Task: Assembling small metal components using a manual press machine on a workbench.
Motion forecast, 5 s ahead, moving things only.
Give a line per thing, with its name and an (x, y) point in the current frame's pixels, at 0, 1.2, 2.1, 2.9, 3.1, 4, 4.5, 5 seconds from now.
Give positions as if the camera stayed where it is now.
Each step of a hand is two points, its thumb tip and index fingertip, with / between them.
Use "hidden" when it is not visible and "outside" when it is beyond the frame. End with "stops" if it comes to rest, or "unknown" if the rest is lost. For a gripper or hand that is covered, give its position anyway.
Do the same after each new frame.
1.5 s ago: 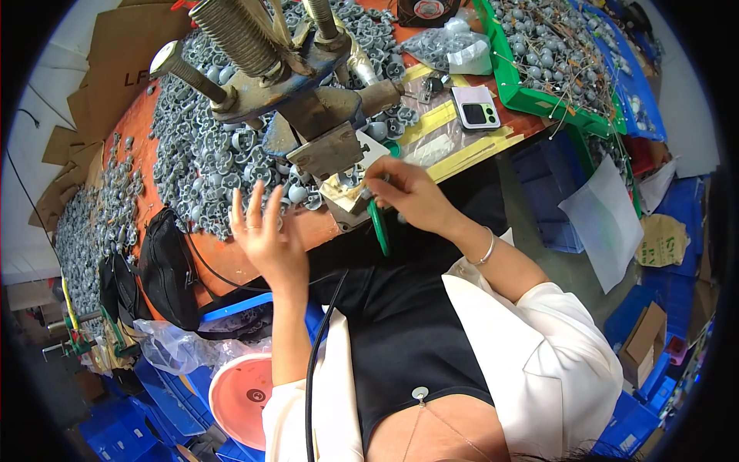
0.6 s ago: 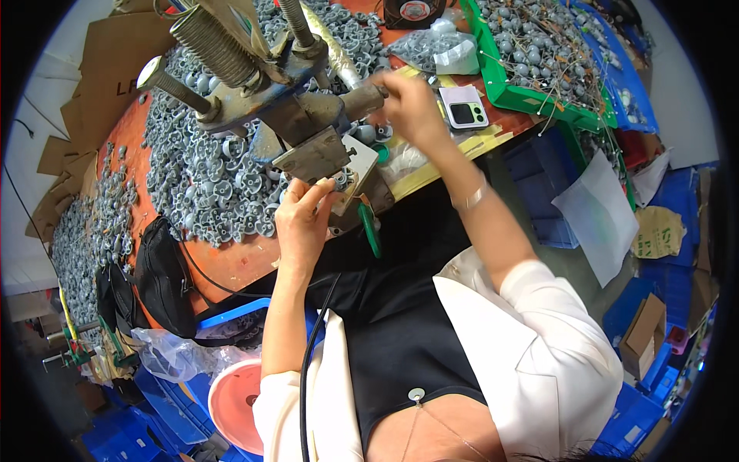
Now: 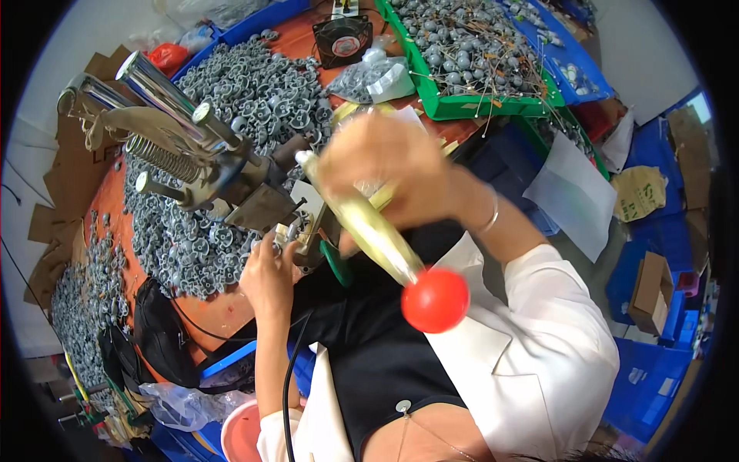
press lever with red knob: (369, 229) (255, 130) stops
gray ball piece with wire: hidden outside (316, 238) (259, 255) (260, 254) (273, 239) (279, 246) (283, 228)
small gray cap: hidden hidden (187, 238) (250, 254) (251, 254) (277, 237) hidden hidden
left hand: (289, 245)/(283, 241) (143, 232)/(139, 229) (199, 239)/(190, 231) (246, 262)/(241, 252) (249, 264)/(243, 249) (211, 274)/(215, 257) (289, 260)/(279, 249) (282, 240)/(274, 229)
right hand: (347, 213)/(347, 166) outside (342, 256)/(352, 260) (284, 260)/(287, 257) (288, 258)/(291, 257) (288, 237)/(293, 233) (285, 248)/(288, 240) (293, 233)/(290, 217)

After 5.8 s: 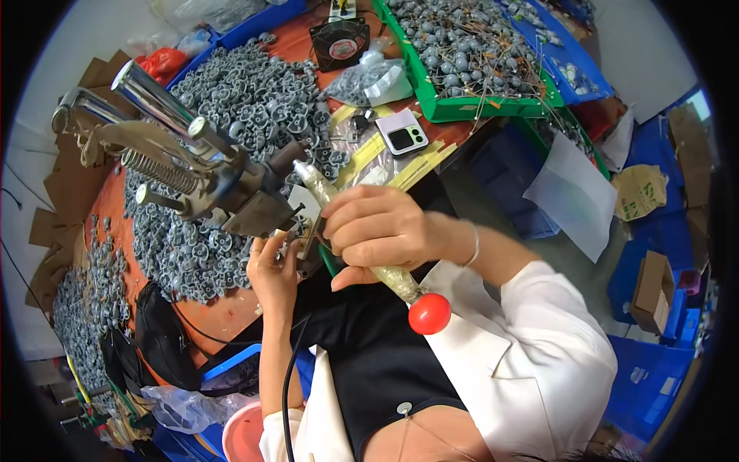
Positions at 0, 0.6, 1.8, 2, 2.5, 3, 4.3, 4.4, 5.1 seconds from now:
press lever with red knob: (365, 239) (237, 102) stops
gray ball piece with wire: (289, 236) (110, 259) hidden hidden hidden hidden hidden hidden hidden
gray ball piece with wire: hidden hidden (403, 102) (342, 261) (313, 263) (294, 257) (271, 258) (275, 247) (279, 243)
small gray cap: (289, 236) (119, 257) hidden hidden hidden hidden hidden hidden hidden
small gray cap: hidden hidden hidden (256, 251) (254, 247) (254, 247) hidden hidden (273, 241)
small gray cap: hidden hidden hidden hidden hidden (155, 236) (272, 259) (277, 245) hidden
left hand: (295, 246)/(286, 234) (104, 294)/(109, 294) (235, 255)/(221, 234) (284, 247)/(268, 241) (161, 242)/(159, 229) (164, 238)/(157, 230) (241, 267)/(246, 261) (225, 270)/(228, 264) (284, 256)/(276, 245)
right hand: (340, 279)/(348, 251) outside/(437, 12) (436, 45)/(404, 36) (358, 164)/(343, 164) (325, 224)/(319, 225) (303, 258)/(304, 257) (277, 246)/(277, 251) (285, 237)/(285, 238) (291, 241)/(293, 231)

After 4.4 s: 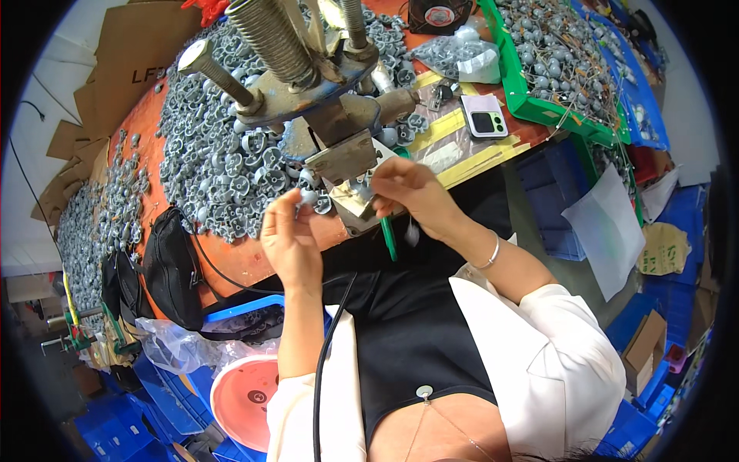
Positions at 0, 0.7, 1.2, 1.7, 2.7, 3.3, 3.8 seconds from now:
press lever with red knob: (375, 67) (375, 67) (375, 67) (484, 244) (352, 32) stops
small gray cap: hidden (365, 183) (360, 180) (360, 199) hidden hidden hidden
left hand: (289, 204)/(295, 197) (360, 204)/(355, 189) (357, 197)/(349, 181) (358, 208)/(349, 195) (176, 119)/(171, 114) (229, 122)/(224, 108) (380, 188)/(373, 170)
right hand: (376, 182)/(374, 184) (378, 189)/(382, 178) (386, 184)/(395, 180) (427, 270)/(437, 236) (585, 45)/(584, 45) unknown

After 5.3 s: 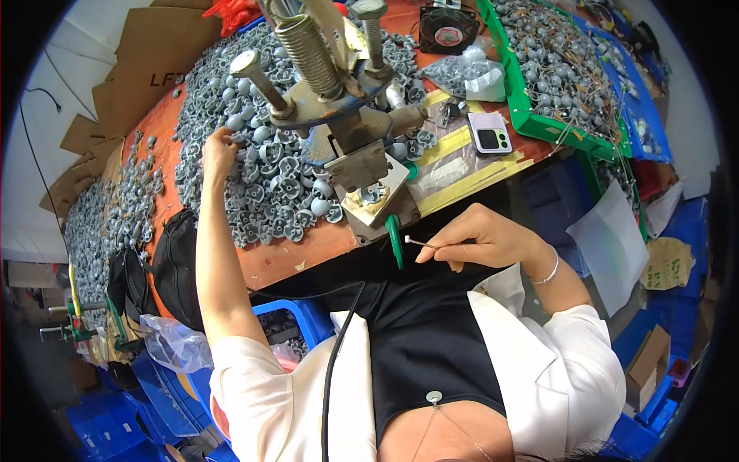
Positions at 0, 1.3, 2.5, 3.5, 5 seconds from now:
gray ball piece with wire: (420, 244) (350, 213) (382, 200) (397, 199) hidden
small gray cap: (371, 195) (371, 195) hidden (385, 187) hidden
small gray cap: (236, 137) (344, 209) (385, 196) (416, 209) hidden
left hand: (236, 146)/(230, 133) (339, 219)/(350, 205) (373, 217)/(370, 208) (372, 207)/(373, 191) (242, 136)/(230, 132)
right hand: (441, 257)/(427, 259) (360, 220)/(363, 235) (379, 206)/(383, 199) (407, 84)/(403, 88) unknown

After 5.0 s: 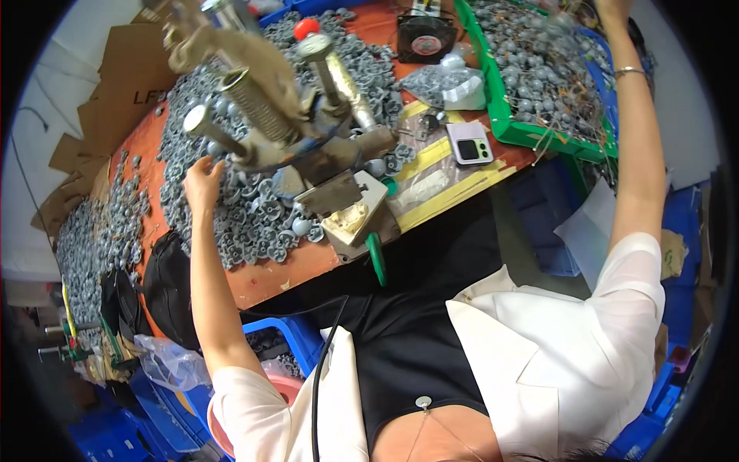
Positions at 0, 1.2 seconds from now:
left hand: (219, 165)/(208, 161) (355, 227)/(350, 208)

